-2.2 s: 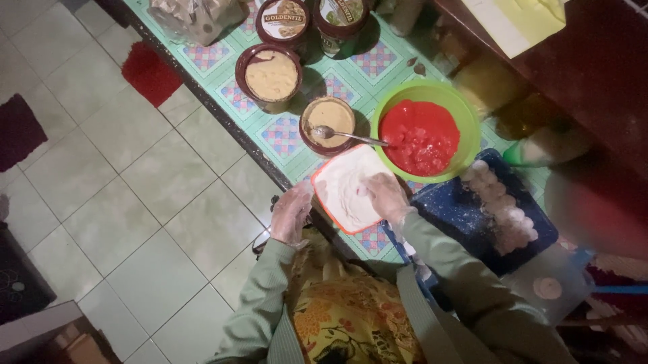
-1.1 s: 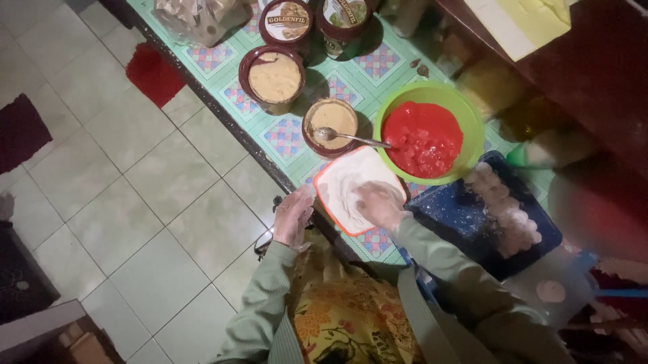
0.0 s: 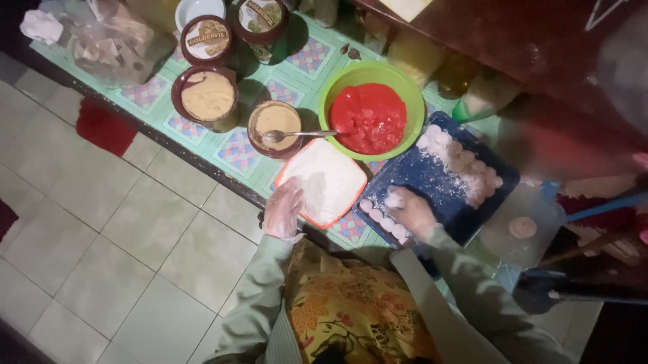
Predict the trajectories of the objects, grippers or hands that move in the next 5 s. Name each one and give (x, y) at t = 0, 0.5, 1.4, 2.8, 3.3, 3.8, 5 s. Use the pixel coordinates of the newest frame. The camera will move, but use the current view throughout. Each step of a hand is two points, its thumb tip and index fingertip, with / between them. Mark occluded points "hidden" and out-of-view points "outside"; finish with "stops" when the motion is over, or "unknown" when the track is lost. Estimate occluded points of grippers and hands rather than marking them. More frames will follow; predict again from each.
flour-coated dough ball: (393, 200) (374, 196) (374, 196) (374, 196) (374, 196) (374, 196) hidden
piece of red dough: hidden hidden hidden (362, 165) (351, 176) (301, 177) (324, 181)
left hand: (295, 186)/(292, 177) (386, 230)/(384, 219) (352, 159)/(349, 157) (374, 166)/(372, 161) (347, 167)/(344, 166) (300, 163)/(305, 161) (317, 174)/(324, 173)
right hand: (384, 215)/(387, 193) (398, 179)/(400, 171) (351, 131)/(347, 122) (359, 186)/(370, 164) (369, 180)/(372, 182) (352, 156)/(348, 138) (340, 160)/(332, 157)

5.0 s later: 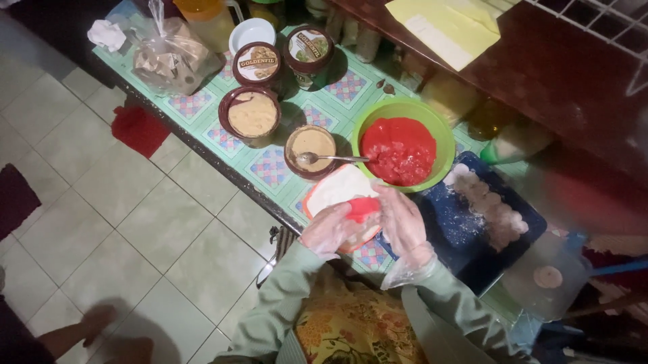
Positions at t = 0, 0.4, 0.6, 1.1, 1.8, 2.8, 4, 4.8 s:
metal spoon: (331, 158) (331, 158) (325, 156) (314, 145) (309, 155) (327, 167) (337, 153) (336, 155)
piece of red dough: (362, 208) (328, 201) (292, 194) (275, 182) (285, 178) (303, 162) (307, 156) (335, 172)
left hand: (357, 201)/(362, 201) (331, 201)/(326, 193) (284, 182)/(291, 183) (275, 159)/(273, 174) (287, 156)/(283, 170) (303, 156)/(310, 151) (296, 130)/(306, 133) (341, 168)/(346, 163)
right hand: (381, 190)/(372, 187) (343, 188)/(339, 171) (330, 161)/(331, 163) (315, 153)/(316, 152) (301, 154)/(303, 155) (334, 166)/(329, 161) (311, 151)/(312, 149) (335, 169)/(342, 158)

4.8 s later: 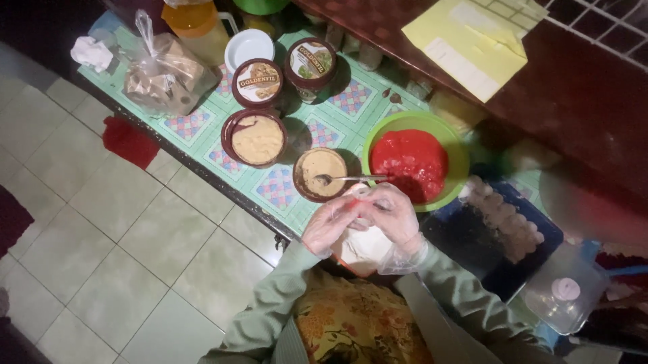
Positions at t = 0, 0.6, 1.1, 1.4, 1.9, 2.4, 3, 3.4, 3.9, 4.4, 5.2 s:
piece of red dough: (353, 204) (383, 236) (400, 250) (404, 251) (390, 254) (375, 245) (365, 225) (360, 245) hidden hidden (422, 254)
left hand: (364, 208)/(367, 200) (379, 233)/(386, 231) (404, 253)/(395, 251) (401, 249)/(396, 250) (393, 251)/(390, 250) (364, 244)/(360, 238) (317, 249)/(319, 245) (318, 249)/(320, 246) (322, 247)/(323, 242) (323, 247)/(326, 245) (341, 233)/(342, 230)
right hand: (357, 208)/(364, 196) (377, 241)/(381, 236) (402, 255)/(408, 249) (401, 269)/(405, 252) (403, 251)/(402, 245) (380, 243)/(377, 243) (381, 235)/(379, 234) (367, 243)/(357, 246) (382, 259)/(379, 250) (367, 239)/(367, 226) (428, 258)/(431, 244)

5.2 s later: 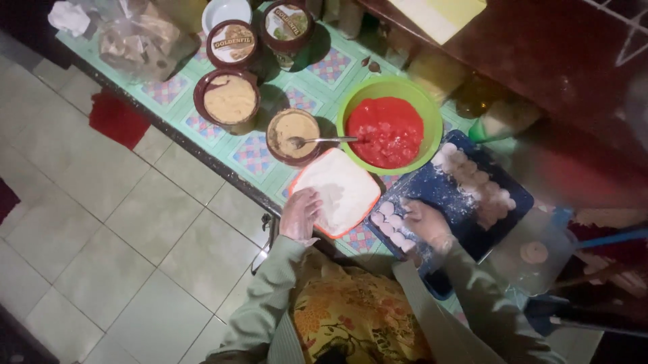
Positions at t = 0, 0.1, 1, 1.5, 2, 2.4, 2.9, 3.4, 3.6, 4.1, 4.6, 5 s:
metal spoon: (322, 141) (322, 141) (322, 141) (322, 141) (322, 141) (322, 141) (322, 141) (322, 141) (322, 141) (317, 140) (307, 138) (293, 129)
piece of red dough: hidden hidden hidden (398, 152) (378, 183) (374, 200) (312, 194) (332, 186) (343, 184) (287, 177) (256, 179) (259, 162)
left hand: (310, 192)/(311, 189) (316, 186)/(316, 184) (366, 174)/(362, 171) (380, 157)/(375, 153) (386, 185)/(380, 180) (390, 212)/(383, 203) (314, 186)/(311, 185) (338, 190)/(333, 182) (350, 189)/(350, 185) (300, 184)/(292, 173) (255, 159)/(258, 173) (264, 140)/(262, 161)
right hand: (399, 221)/(403, 208) (407, 209)/(408, 204) (366, 152)/(366, 151) (390, 170)/(398, 147) (383, 199)/(404, 160) (377, 216)/(378, 211) (403, 149)/(401, 136) (345, 189)/(342, 177) (342, 192)/(343, 183) (317, 157)/(316, 141) (294, 135)/(293, 134) (285, 126)/(290, 131)

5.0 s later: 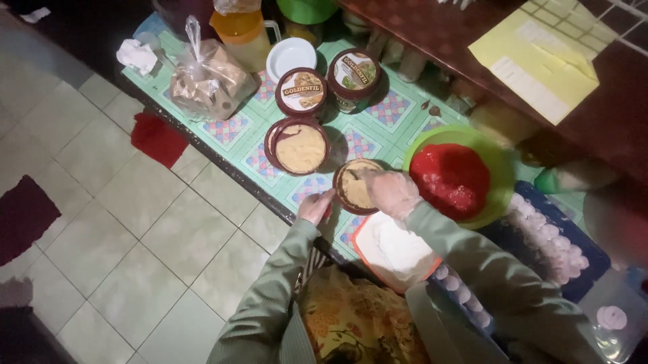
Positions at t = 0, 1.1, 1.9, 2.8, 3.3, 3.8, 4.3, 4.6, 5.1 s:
metal spoon: (362, 177) (376, 186) (391, 195) hidden hidden (377, 196) stops
piece of red dough: (328, 210) (334, 195) (348, 188) (362, 185) (381, 184) (389, 208) (413, 228) (435, 231) (447, 248)
left hand: (335, 190)/(329, 207) (323, 177)/(338, 188) (329, 169)/(350, 177) (339, 180)/(350, 174) (368, 176)/(395, 184) (389, 232)/(393, 197) (413, 218)/(410, 228) (439, 221)/(430, 233) (442, 241)/(431, 232)
right hand: (371, 186)/(372, 188) (376, 199)/(371, 189) (387, 200)/(385, 188) (383, 188)/(382, 186) (374, 197)/(389, 187) (392, 204)/(396, 192) (413, 224)/(417, 216) (425, 237)/(433, 220) (446, 249)/(450, 241)

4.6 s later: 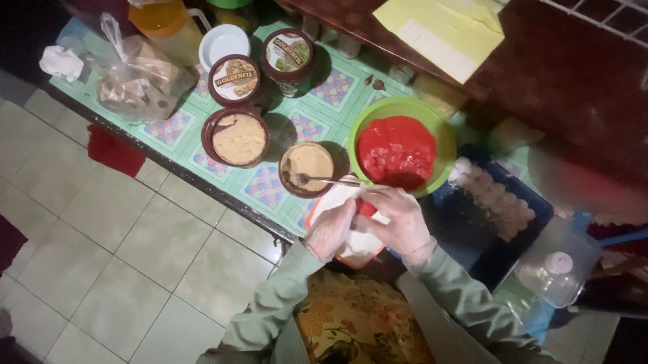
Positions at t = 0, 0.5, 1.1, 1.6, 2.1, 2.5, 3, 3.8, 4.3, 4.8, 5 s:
piece of red dough: (364, 207) (381, 223) (397, 234) (386, 256) (357, 233) (357, 233) hidden hidden (405, 219) (430, 254) (432, 251)
left hand: (367, 198)/(367, 210) (378, 216)/(368, 209) (388, 227)/(382, 221) (383, 250)/(377, 245) (311, 265)/(301, 255) (299, 267)/(296, 262) (297, 268)/(297, 259) (303, 267)/(302, 260) (312, 262)/(311, 254) (343, 240)/(341, 233) (361, 226)/(361, 217)
right hand: (355, 215)/(360, 197) (379, 224)/(383, 215) (398, 242)/(400, 218) (390, 248)/(389, 245) (369, 219)/(359, 220) (365, 229)/(349, 216) (368, 244)/(351, 252) (369, 230)/(362, 227) (408, 220)/(401, 210) (430, 265)/(425, 245) (433, 250)/(429, 239)

